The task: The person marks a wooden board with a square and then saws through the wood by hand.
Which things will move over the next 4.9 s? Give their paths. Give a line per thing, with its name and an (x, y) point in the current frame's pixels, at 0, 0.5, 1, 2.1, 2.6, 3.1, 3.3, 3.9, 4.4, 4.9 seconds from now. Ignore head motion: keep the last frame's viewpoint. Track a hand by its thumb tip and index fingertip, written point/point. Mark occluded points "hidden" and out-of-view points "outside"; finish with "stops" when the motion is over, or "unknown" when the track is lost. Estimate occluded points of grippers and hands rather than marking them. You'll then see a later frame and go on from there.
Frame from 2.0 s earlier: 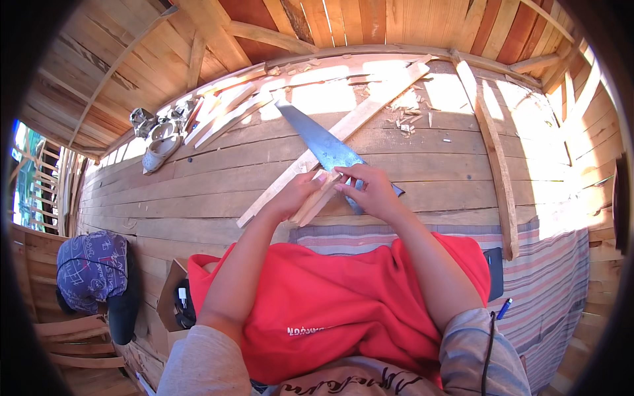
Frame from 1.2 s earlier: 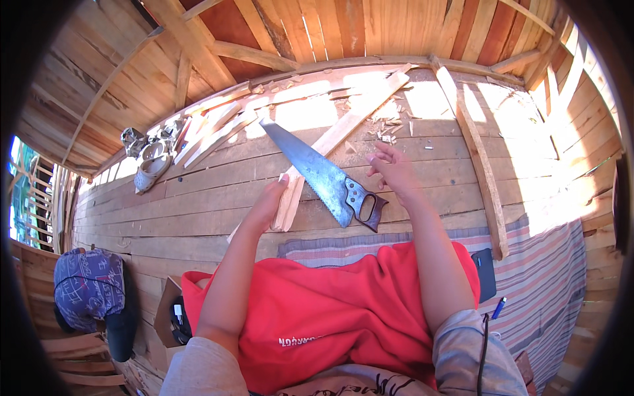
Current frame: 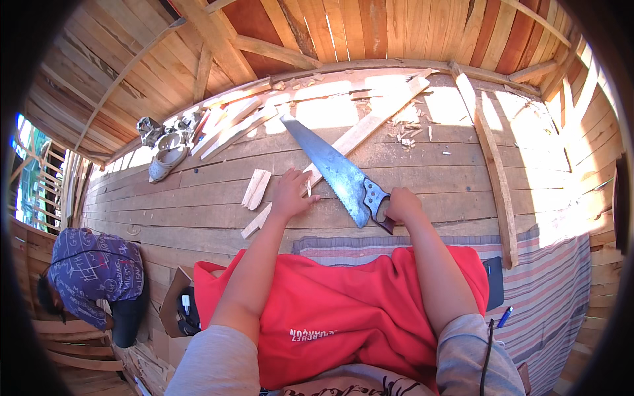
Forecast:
hand saw with dark handle: (340, 175) (344, 175) (350, 174) (356, 168) (386, 163) (311, 183) (306, 184) (317, 188) (342, 177) (346, 168)
short wooden block: (257, 189) (257, 189) (257, 189) (293, 190) (302, 186) (301, 189) (299, 187) stops
left hand: (315, 196)/(309, 174) (317, 198)/(310, 168) (285, 154)/(266, 135) (291, 204)/(280, 181) (306, 196)/(291, 179) (313, 197)/(291, 190) stops
right hand: (393, 210)/(394, 203) (389, 211)/(390, 205) (389, 206)/(389, 202) (368, 173)/(372, 190) (386, 175)/(387, 191) (342, 200)/(354, 216) (344, 201)/(358, 215) (370, 206)/(385, 223) (386, 205)/(402, 221) (392, 203)/(407, 220)

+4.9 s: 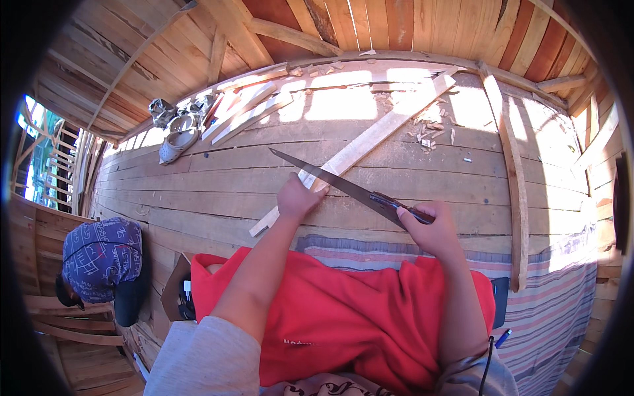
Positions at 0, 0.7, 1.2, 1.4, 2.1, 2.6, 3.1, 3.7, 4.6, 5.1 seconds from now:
hand saw with dark handle: (349, 188) (354, 194) (338, 189) (330, 186) (319, 181) (330, 183) (339, 190) (351, 197) (349, 195) (329, 188)
right hand: (403, 212)/(417, 231) (406, 219)/(422, 235) (387, 221)/(402, 239) (376, 210)/(391, 228) (359, 207)/(376, 228) (373, 202)/(388, 223) (389, 215)/(404, 238) (403, 223)/(415, 244) (395, 226)/(408, 246) (366, 222)/(381, 241)

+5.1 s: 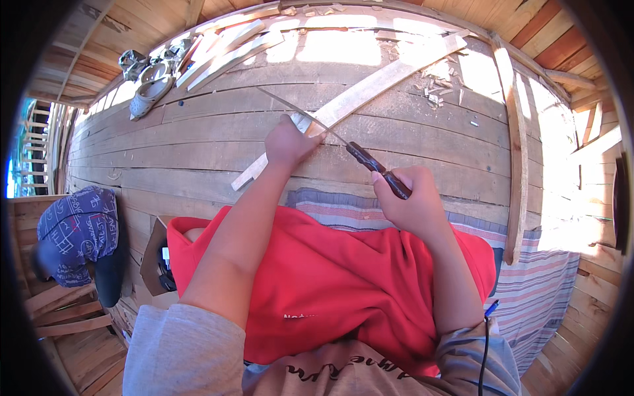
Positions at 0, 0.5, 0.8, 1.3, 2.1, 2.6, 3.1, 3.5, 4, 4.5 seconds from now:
hand saw with dark handle: (335, 136) (343, 136) (338, 135) (356, 149) (372, 155) (350, 138) (332, 132) (336, 130) (352, 131) (360, 141)
right hand: (376, 178)/(392, 201) (398, 171)/(403, 195) (385, 181)/(398, 202) (422, 207)/(441, 214) (446, 212)/(457, 223) (413, 183)/(419, 212) (392, 169)/(399, 203) (397, 165)/(406, 200) (420, 144)/(434, 173) (420, 184)/(436, 196)

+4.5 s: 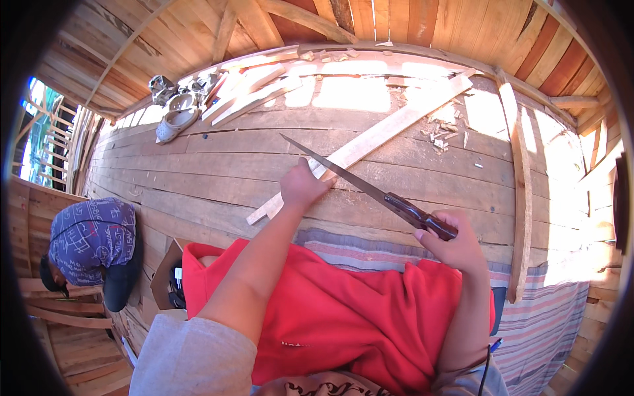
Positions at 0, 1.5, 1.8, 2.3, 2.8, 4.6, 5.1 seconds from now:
hand saw with dark handle: (365, 187) (377, 197) (381, 196) (403, 190) (396, 186) (339, 151) (345, 160)
short wooden block: (318, 169) (313, 166) (314, 163) (327, 148) (326, 153) (334, 161) (333, 164)
left hand: (333, 182)/(305, 169) (330, 181)/(303, 163) (331, 179)/(303, 163) (343, 164)/(316, 149) (336, 167)/(316, 145) (343, 175)/(323, 161) (339, 172)/(321, 162)
right hand: (418, 228)/(433, 239) (424, 236)/(428, 242) (425, 228)/(425, 229) (437, 233)/(440, 233) (429, 225)/(433, 223) (373, 189)/(382, 204) (389, 191)/(398, 219)

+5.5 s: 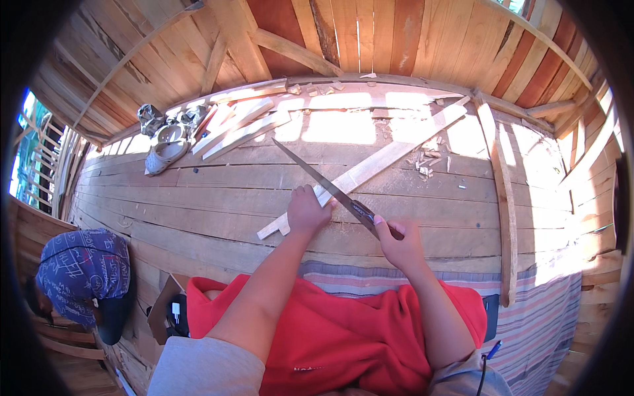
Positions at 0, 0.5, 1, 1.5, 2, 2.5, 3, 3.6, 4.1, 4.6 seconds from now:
hand saw with dark handle: (337, 194) (354, 202) (351, 200) (361, 206) (353, 200) (348, 200) (364, 210) (337, 192) (362, 198) (361, 197)
right hand: (378, 218)/(389, 244) (388, 218)/(396, 238) (380, 223)/(389, 243) (397, 221)/(404, 240) (387, 223)/(391, 239) (383, 219)/(388, 238) (407, 237)/(417, 259) (365, 217)/(379, 240) (397, 203)/(399, 222) (402, 198)/(406, 216)

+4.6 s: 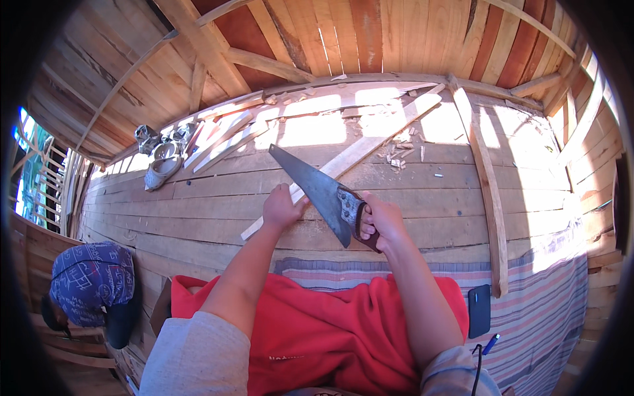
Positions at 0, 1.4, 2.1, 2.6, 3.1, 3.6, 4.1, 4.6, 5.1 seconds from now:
hand saw with dark handle: (323, 194) (317, 191) (325, 188) (338, 179) (314, 180) (303, 189) (313, 197) (323, 194) (323, 185)
left hand: (307, 200)/(288, 194) (310, 198)/(290, 193) (306, 196)/(296, 180) (303, 199)/(295, 185) (307, 199)/(287, 183) (311, 204)/(290, 189) (310, 203)/(290, 191) (310, 203)/(291, 192) (306, 199)/(295, 180)
right hand: (364, 191)/(370, 209) (354, 200)/(362, 220) (373, 188)/(379, 209) (366, 188)/(370, 208) (353, 198)/(357, 220) (334, 212)/(346, 226) (347, 216)/(356, 231) (375, 197)/(379, 214) (355, 197)/(359, 215)

